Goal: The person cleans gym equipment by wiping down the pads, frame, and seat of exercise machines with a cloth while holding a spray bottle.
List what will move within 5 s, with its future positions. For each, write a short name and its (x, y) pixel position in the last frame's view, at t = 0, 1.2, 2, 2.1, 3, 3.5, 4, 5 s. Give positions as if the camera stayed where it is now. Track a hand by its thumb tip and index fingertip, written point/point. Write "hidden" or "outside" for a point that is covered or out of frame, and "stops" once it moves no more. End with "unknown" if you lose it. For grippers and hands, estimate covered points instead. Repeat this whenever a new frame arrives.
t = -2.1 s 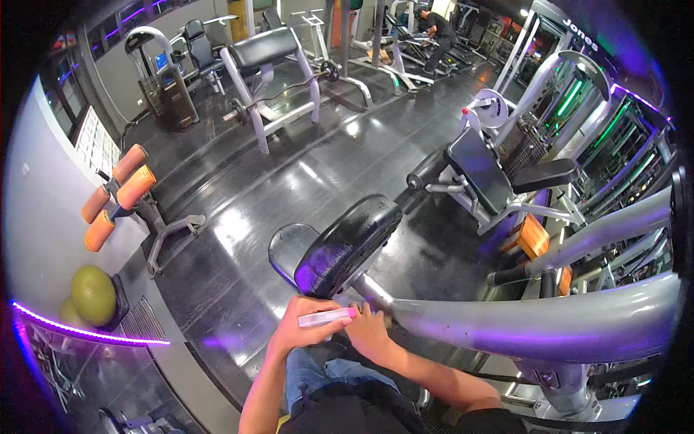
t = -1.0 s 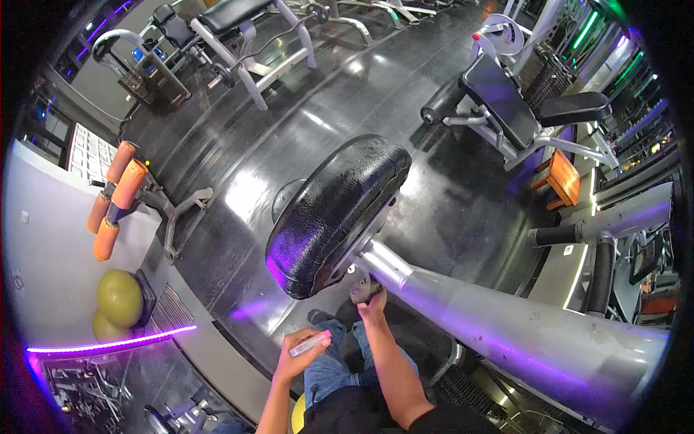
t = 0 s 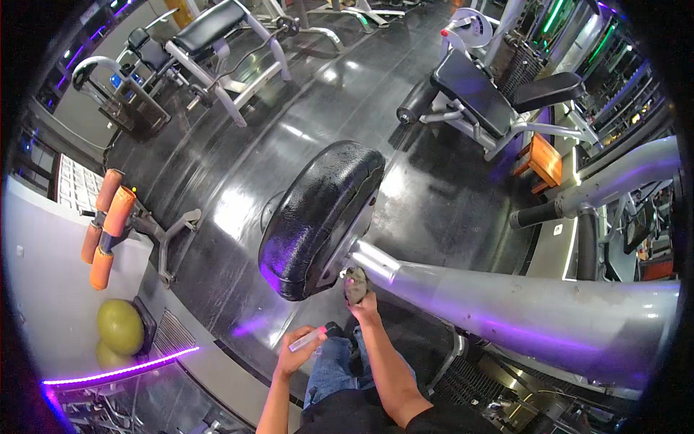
clear spray bottle with pink nozzle: (307, 341) (296, 352) (302, 349) (303, 349) (304, 352) (295, 353) (291, 348) (294, 360)
olive-grey cleaning cloth: (356, 285) (375, 300) (390, 308) (387, 304) (377, 309) (392, 293) (386, 264) (415, 277)
left hand: (324, 335)/(321, 336) (314, 351)/(311, 350) (321, 348)/(318, 346) (322, 347)/(319, 345) (324, 350)/(321, 347) (311, 348)/(311, 347) (306, 343)/(306, 343) (318, 356)/(315, 347)
right hand: (363, 278)/(356, 270) (389, 289)/(377, 279) (410, 301)/(414, 291) (404, 297)/(410, 288) (370, 313)/(383, 300) (387, 303)/(383, 290) (347, 285)/(352, 269) (395, 294)/(398, 286)

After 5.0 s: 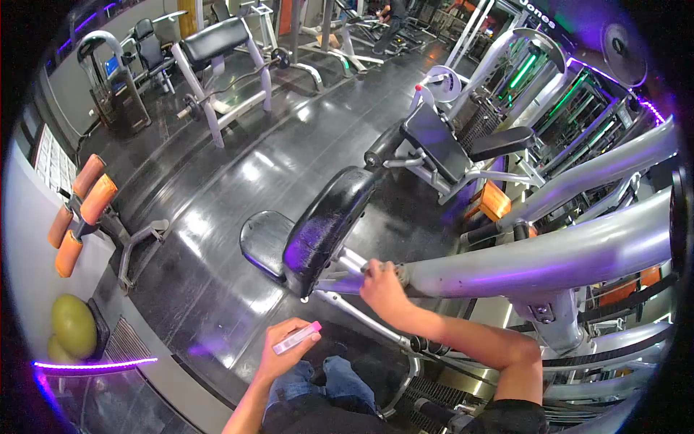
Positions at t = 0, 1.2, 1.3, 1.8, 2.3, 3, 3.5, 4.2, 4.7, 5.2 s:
clear spray bottle with pink nozzle: (296, 341) (336, 349) (336, 350) (341, 348) (346, 347) (356, 354) (355, 355) (346, 356) (349, 355) (356, 350)
olive-grey cleaning cloth: (390, 276) (417, 298) (404, 301) (425, 309) (415, 315) (404, 311) (403, 312) (407, 263) (479, 273) (406, 309)
left hand: (319, 334)/(314, 328) (354, 338)/(351, 340) (354, 338)/(351, 340) (357, 335)/(354, 338) (362, 335)/(358, 338) (373, 341)/(369, 342) (371, 341)/(367, 342) (359, 341)/(357, 345) (364, 340)/(361, 342) (374, 335)/(369, 336)
right hand: (375, 289)/(376, 284) (426, 318)/(412, 308) (411, 320)/(397, 311) (415, 315)/(420, 316) (415, 313)/(422, 306) (398, 314)/(409, 309) (398, 314)/(397, 305) (375, 275)/(376, 270) (444, 294)/(442, 285) (408, 325)/(401, 321)

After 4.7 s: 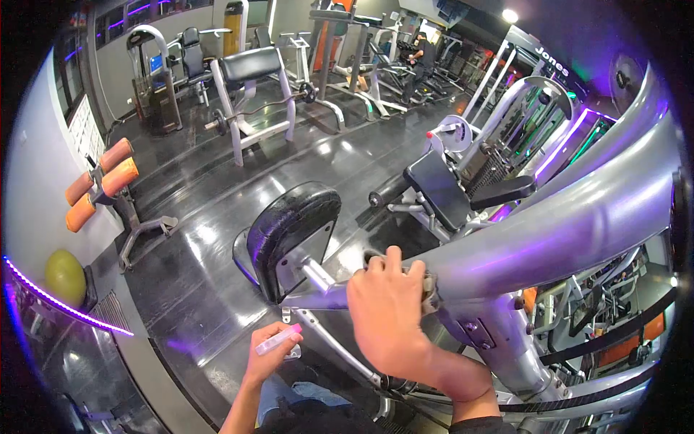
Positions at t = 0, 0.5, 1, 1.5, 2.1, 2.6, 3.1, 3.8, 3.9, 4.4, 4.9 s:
clear spray bottle with pink nozzle: (282, 343) (284, 334) (295, 335) (304, 334) (288, 329) (295, 319) (292, 315) (307, 291) (312, 282) (329, 253) (348, 232)
olive-grey cleaning cloth: (407, 280) (338, 308) (376, 327) (363, 332) (379, 230) (419, 261) (420, 288) (509, 264) (483, 265) (560, 226) (540, 203)
left hand: (298, 332)/(297, 336) (303, 324)/(301, 327) (312, 327)/(311, 330) (323, 327)/(323, 327) (307, 320)/(307, 323) (319, 310)/(316, 313) (320, 308)/(315, 311) (342, 278)/(336, 284) (348, 272)/(340, 276) (372, 228)/(362, 238) (405, 197)/(386, 216)
right hand: (365, 292)/(368, 285) (338, 325)/(330, 317) (365, 332)/(365, 321) (363, 325)/(371, 317) (357, 263)/(354, 250) (376, 269)/(377, 264) (392, 287)/(402, 274) (493, 305)/(499, 297) (477, 307)/(485, 299) (498, 206)/(502, 208) (531, 254)/(527, 240)

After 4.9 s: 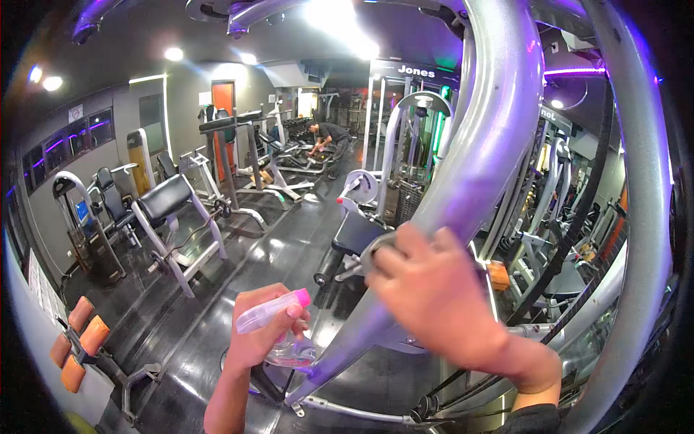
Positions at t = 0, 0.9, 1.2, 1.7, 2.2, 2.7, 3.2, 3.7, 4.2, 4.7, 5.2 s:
clear spray bottle with pink nozzle: (282, 331) (342, 315) (359, 311) (359, 281) (325, 252) (309, 246) (308, 243) (301, 288) (328, 334) (350, 343) (354, 345)
olive-grey cleaning cloth: (388, 255) (418, 308) (463, 258) (455, 249) (418, 192) (428, 155) (463, 156) (401, 292) (410, 327) (459, 330) (401, 346)
left hand: (299, 302)/(301, 312) (373, 263)/(367, 282) (393, 258)/(384, 274) (404, 213)/(398, 239) (358, 188)/(364, 209) (338, 182)/(349, 201) (333, 188)/(348, 207) (330, 252)/(336, 270) (357, 312)/(352, 325) (379, 321)/(376, 332) (377, 321)/(374, 331)
right hand: (397, 289)/(392, 281) (424, 303)/(411, 314) (449, 266)/(448, 271) (458, 262)/(450, 263) (420, 227)/(418, 217) (424, 187)/(422, 182) (458, 193)/(453, 178) (414, 323)/(413, 312) (425, 344)/(419, 340) (467, 344)/(456, 339) (404, 372)/(407, 363)

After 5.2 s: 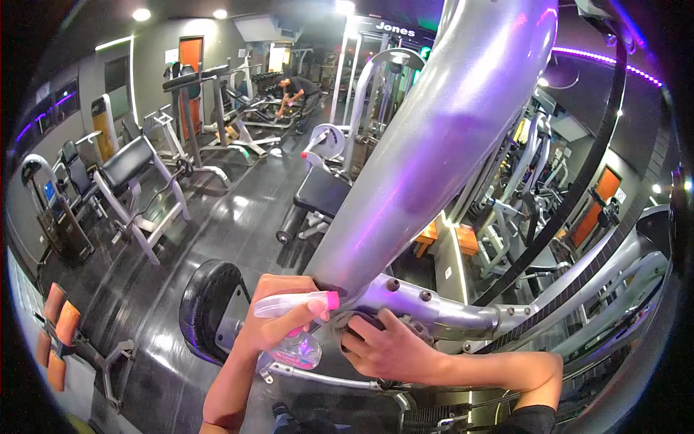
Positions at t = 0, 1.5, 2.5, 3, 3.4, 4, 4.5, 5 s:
clear spray bottle with pink nozzle: (295, 328) (293, 356) (164, 395) (127, 389) (112, 340) (124, 272) (122, 232) (130, 216)
olive-grey cleaning cloth: (356, 323) (403, 326) (230, 371) (190, 371) (161, 326) (169, 285) (150, 246) (164, 213)
left hand: (320, 300)/(321, 310) (318, 341)/(317, 343) (163, 380)/(176, 384) (126, 374)/(135, 381) (113, 326)/(120, 333) (130, 264)/(132, 269) (128, 227)/(129, 231) (136, 211)/(137, 214)
right hand: (360, 354)/(363, 344) (416, 343)/(419, 341) (239, 371)/(217, 355) (182, 355)/(179, 362) (163, 309)/(152, 315) (165, 272)/(175, 278) (149, 239)/(155, 240) (163, 208)/(166, 208)

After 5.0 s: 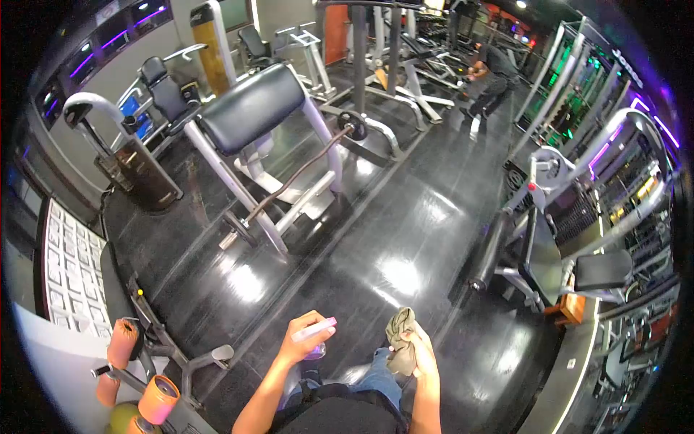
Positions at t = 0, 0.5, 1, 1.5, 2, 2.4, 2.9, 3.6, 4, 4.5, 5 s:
clear spray bottle with pink nozzle: (313, 336) (414, 276) (470, 233) (501, 221) (515, 238) (531, 231) (531, 213) (528, 227) stops
olive-grey cleaning cloth: (402, 341) (462, 254) (493, 239) (530, 260) (539, 253) (544, 237) (541, 240) (544, 238) (544, 234) (538, 210) (536, 206)
left hand: (333, 330)/(329, 328) (424, 262)/(419, 259) (479, 228)/(475, 231) (508, 221)/(504, 221) (518, 236)/(516, 238) (534, 228)/(531, 230) (535, 211)/(531, 214) (529, 226)/(528, 222) stops
right hand: (403, 332)/(399, 317) (458, 247)/(448, 243) (491, 231)/(484, 230) (529, 252)/(527, 251) (538, 246)/(534, 245) (547, 230)/(542, 231) (544, 235)/(539, 236) (546, 233)/(540, 235) (546, 226)/(542, 229) (537, 214)/(536, 206) (537, 209)/(535, 204)

